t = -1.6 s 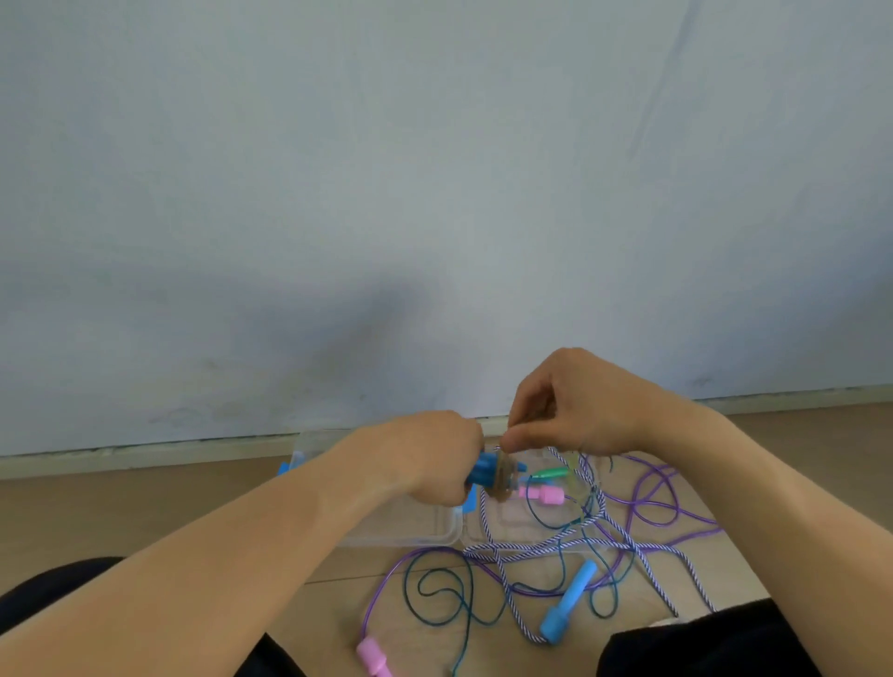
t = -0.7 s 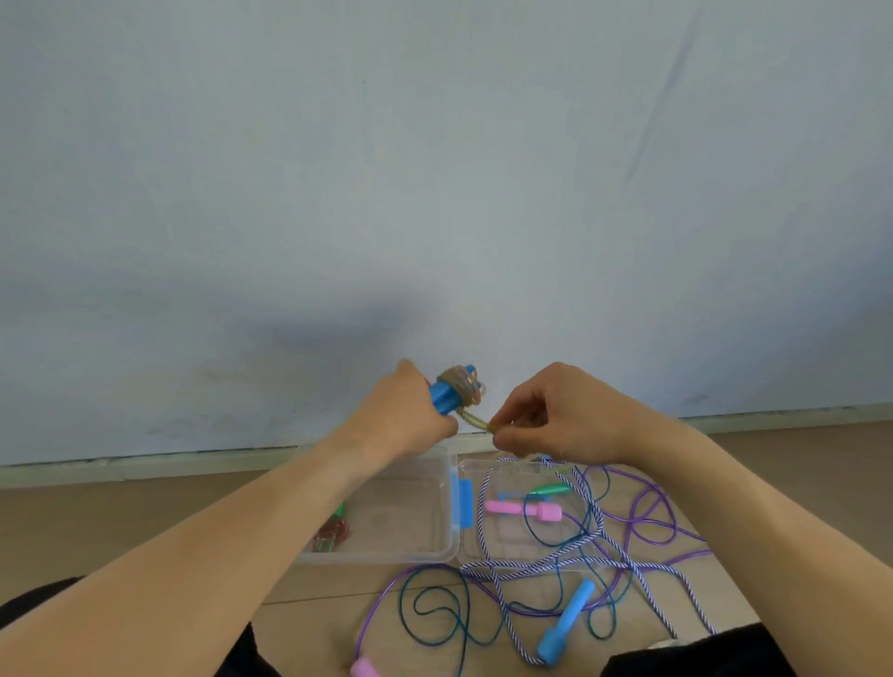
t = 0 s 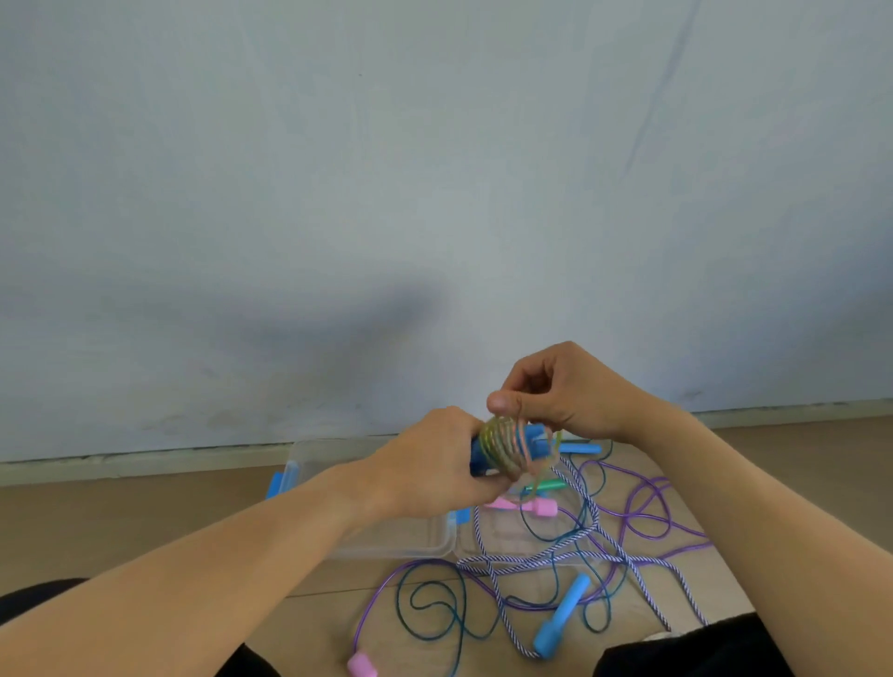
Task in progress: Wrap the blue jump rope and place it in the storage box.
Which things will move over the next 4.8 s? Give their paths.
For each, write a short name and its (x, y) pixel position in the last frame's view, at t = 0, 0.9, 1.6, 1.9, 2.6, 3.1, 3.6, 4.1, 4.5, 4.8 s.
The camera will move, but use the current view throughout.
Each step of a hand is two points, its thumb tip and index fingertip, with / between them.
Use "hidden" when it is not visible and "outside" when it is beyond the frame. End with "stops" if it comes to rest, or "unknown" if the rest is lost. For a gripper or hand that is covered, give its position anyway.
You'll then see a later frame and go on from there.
blue-handled jump rope with multicolored cord: (508, 447) (455, 423) (508, 453) (464, 360) (385, 326) (329, 311) (450, 358) (421, 329) (427, 372) (475, 465)
left hand: (512, 476)/(480, 478) (453, 457)/(419, 412) (541, 504)/(496, 496) (500, 408)/(497, 410) (398, 300)/(408, 327) (353, 290)/(356, 325) (457, 326)/(473, 374) (425, 291)/(433, 335) (461, 375)/(421, 399) (476, 371)/(477, 483)
right hand: (485, 399)/(505, 413) (485, 476)/(505, 497) (483, 413)/(496, 423) (496, 368)/(498, 389) (533, 368)/(542, 398) (663, 421)/(689, 381) (463, 377)/(446, 379) (469, 348)/(462, 378) (473, 424)/(481, 433) (485, 418)/(486, 431)

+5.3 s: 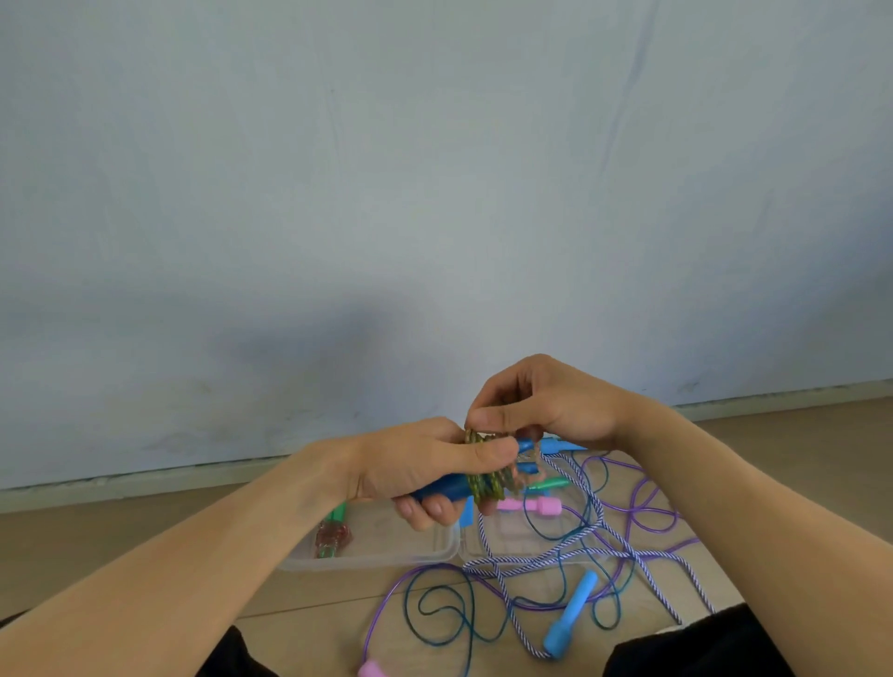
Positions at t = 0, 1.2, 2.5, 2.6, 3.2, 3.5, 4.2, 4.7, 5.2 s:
blue-handled jump rope with multicolored cord: (481, 477) (441, 387) (430, 391) (445, 423) (472, 456) (452, 384) (393, 347) (445, 485) (464, 474)
left hand: (520, 447)/(495, 502) (443, 344)/(448, 371) (431, 351)/(431, 378) (452, 381)/(446, 411) (502, 393)/(491, 464) (454, 336)/(471, 398) (386, 307)/(394, 328) (452, 450)/(473, 472) (515, 436)/(508, 449)
right hand: (466, 421)/(472, 432) (457, 380)/(452, 377) (457, 407)/(463, 435) (459, 424)/(472, 457) (470, 391)/(485, 396) (488, 364)/(481, 388) (471, 348)/(475, 391) (453, 437)/(472, 467) (468, 415)/(485, 421)

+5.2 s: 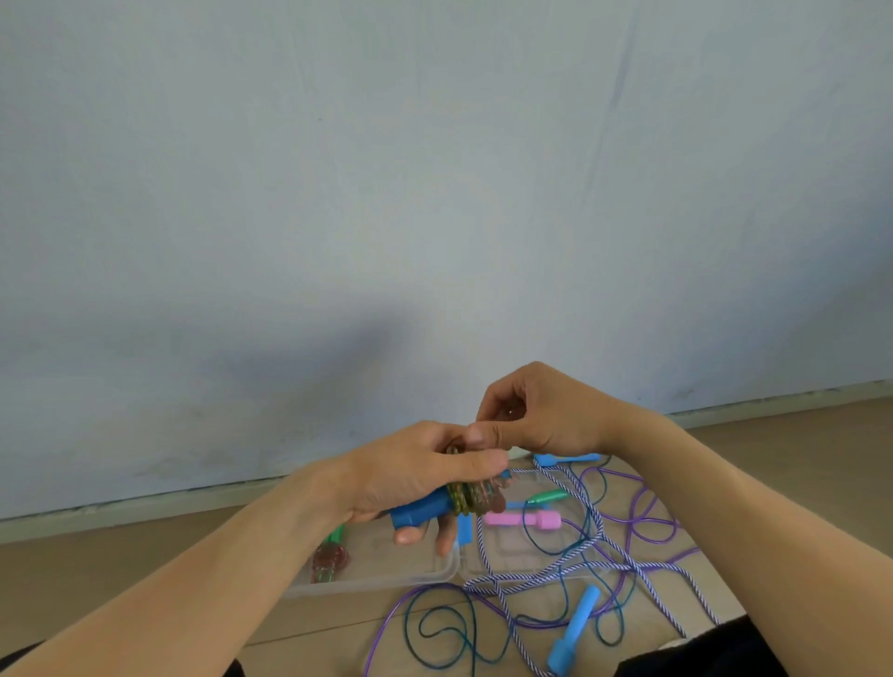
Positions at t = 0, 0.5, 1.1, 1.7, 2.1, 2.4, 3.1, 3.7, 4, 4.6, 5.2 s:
blue-handled jump rope with multicolored cord: (460, 497) (420, 395) (441, 404) (439, 399) (448, 407) (443, 398) (456, 406) (432, 397) (433, 399) (443, 420) (440, 419)
left hand: (511, 458)/(504, 470) (432, 350)/(461, 353) (449, 362)/(451, 376) (466, 380)/(467, 380) (490, 407)/(475, 383) (468, 383)/(470, 380) (477, 390)/(480, 387) (471, 387)/(467, 379) (479, 395)/(468, 378) (487, 435)/(470, 395) (484, 422)/(469, 421)
right hand: (463, 436)/(480, 441) (474, 380)/(468, 391) (484, 370)/(481, 361) (492, 354)/(485, 355) (493, 344)/(482, 349) (493, 352)/(481, 334) (494, 386)/(487, 375) (479, 392)/(466, 376) (485, 388)/(460, 368) (471, 420)/(467, 413) (475, 382)/(472, 381)

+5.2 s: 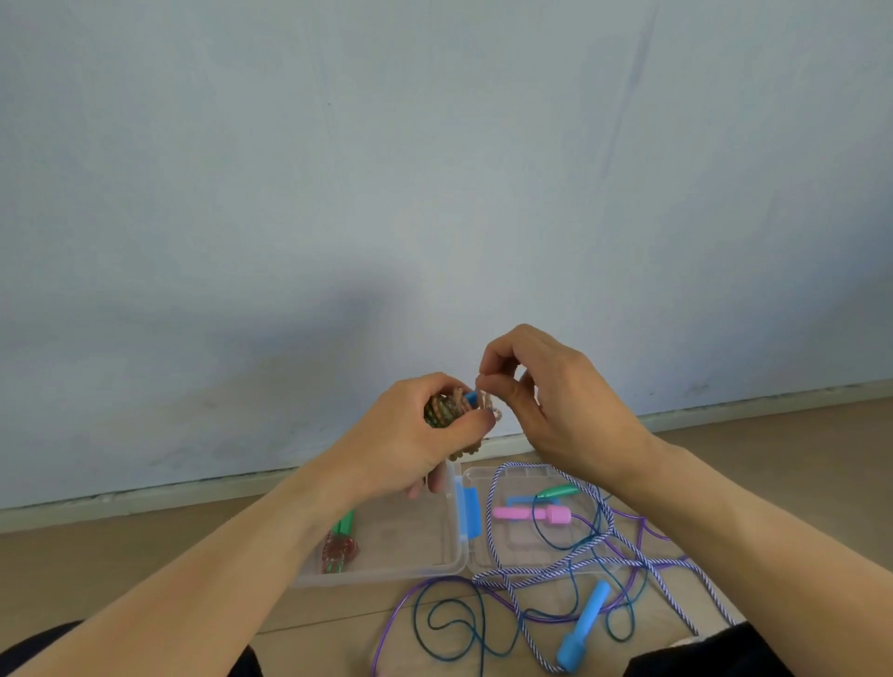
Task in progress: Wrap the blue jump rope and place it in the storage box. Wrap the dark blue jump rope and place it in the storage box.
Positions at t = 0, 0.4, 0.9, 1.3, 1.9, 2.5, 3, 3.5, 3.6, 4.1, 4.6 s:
blue-handled jump rope with multicolored cord: (451, 410) (464, 422) (466, 432) (460, 447) (388, 454) (352, 505) (361, 505) (347, 507) stops
dark blue jump rope with green handles: (477, 617) (477, 617) (477, 617) (477, 617) (477, 617) (477, 617) (477, 617) (477, 617) (477, 617) (490, 649) (451, 672)
left hand: (496, 413)/(481, 413) (503, 431)/(498, 408) (488, 452)/(507, 411) (486, 464)/(479, 435) (405, 482)/(397, 421) (268, 540)/(255, 539) (318, 503)/(301, 508) (449, 549)/(436, 559) (448, 573)/(434, 588) (494, 672)/(493, 617) (441, 657)/(450, 642)
right hand: (486, 372)/(484, 371) (505, 347)/(502, 350) (518, 345)/(507, 352) (507, 401)/(495, 405) (385, 437)/(376, 460) (358, 501)/(356, 501) (371, 503)/(361, 508) (575, 521)/(574, 537) (582, 558)/(577, 570) (590, 654)/(579, 608) (591, 653)/(581, 614)

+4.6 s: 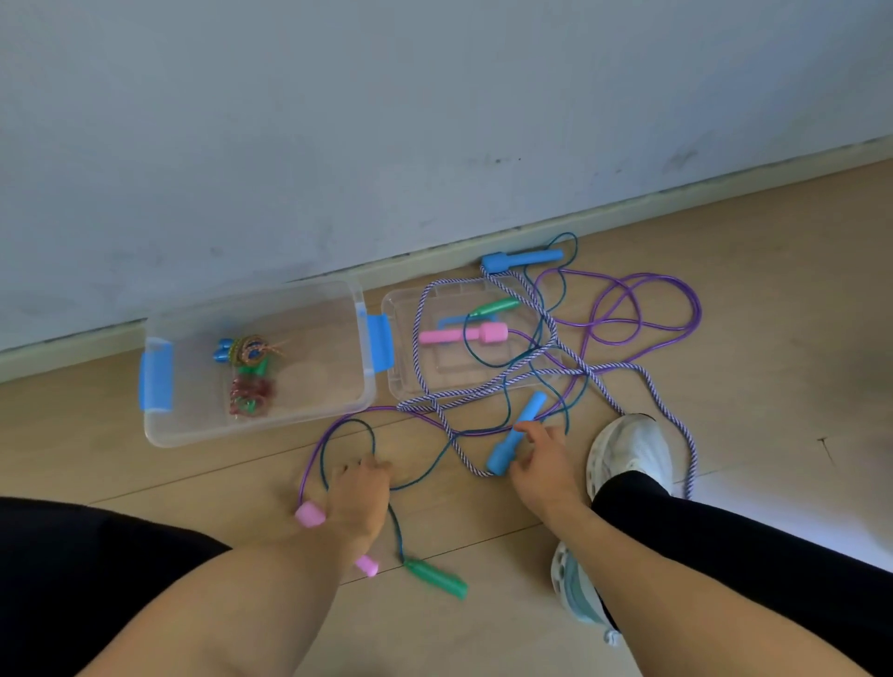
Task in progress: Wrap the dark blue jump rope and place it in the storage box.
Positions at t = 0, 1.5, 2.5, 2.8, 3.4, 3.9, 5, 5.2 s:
dark blue jump rope with green handles: (393, 482) (267, 154) (280, 66) (248, 115) (300, 171) outside (327, 329) (330, 327)
left hand: (366, 481)/(380, 465) (69, 155)/(85, 163) outside outside (126, 93)/(192, 161) outside/(354, 22) (186, 239)/(195, 262) (206, 238)/(212, 259)
right hand: (519, 463)/(512, 428) outside/(595, 9) (420, 262)/(361, 164) (383, 274)/(418, 311) outside unknown

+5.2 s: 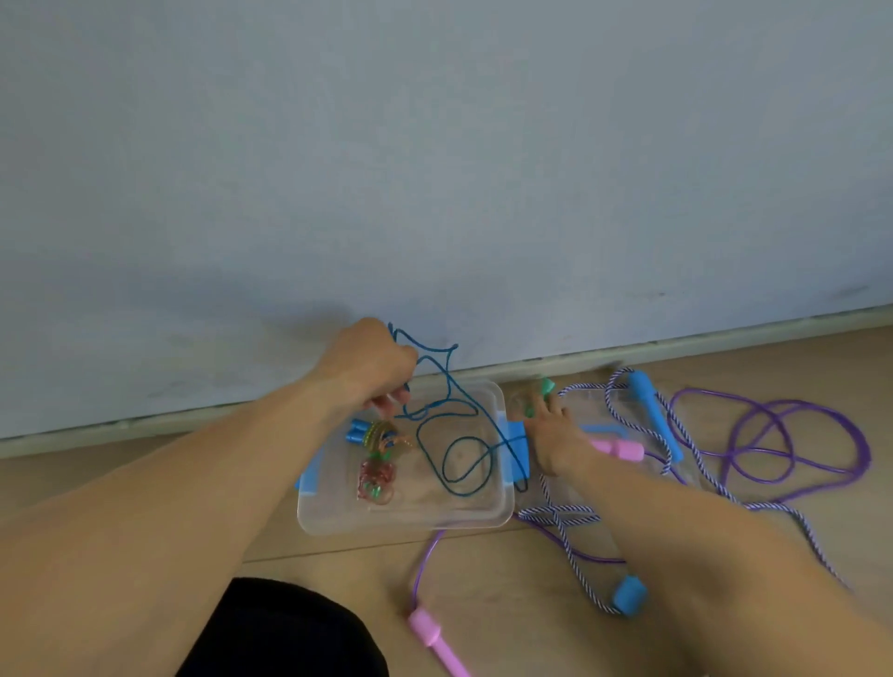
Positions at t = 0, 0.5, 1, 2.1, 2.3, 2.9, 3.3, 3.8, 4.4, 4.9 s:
dark blue jump rope with green handles: (453, 419) (455, 419) (674, 244) (601, 325) (577, 268) (609, 266) (534, 254) (479, 473) (507, 523) (531, 284)
left hand: (399, 357)/(398, 373) (404, 353)/(402, 372) (635, 286)/(625, 340) (578, 343)/(610, 404) (527, 310)/(590, 339) (563, 352)/(607, 395) (548, 304)/(597, 384) (502, 403)/(559, 503) (623, 537)/(560, 623) (633, 255)/(581, 371)
right hand: (546, 445)/(510, 408) (560, 431)/(554, 419) outside (581, 406)/(606, 180) (607, 298)/(584, 215) (581, 208)/(539, 221) (510, 267)/(479, 230) (506, 479)/(440, 365) (584, 409)/(557, 410) (630, 276)/(576, 303)

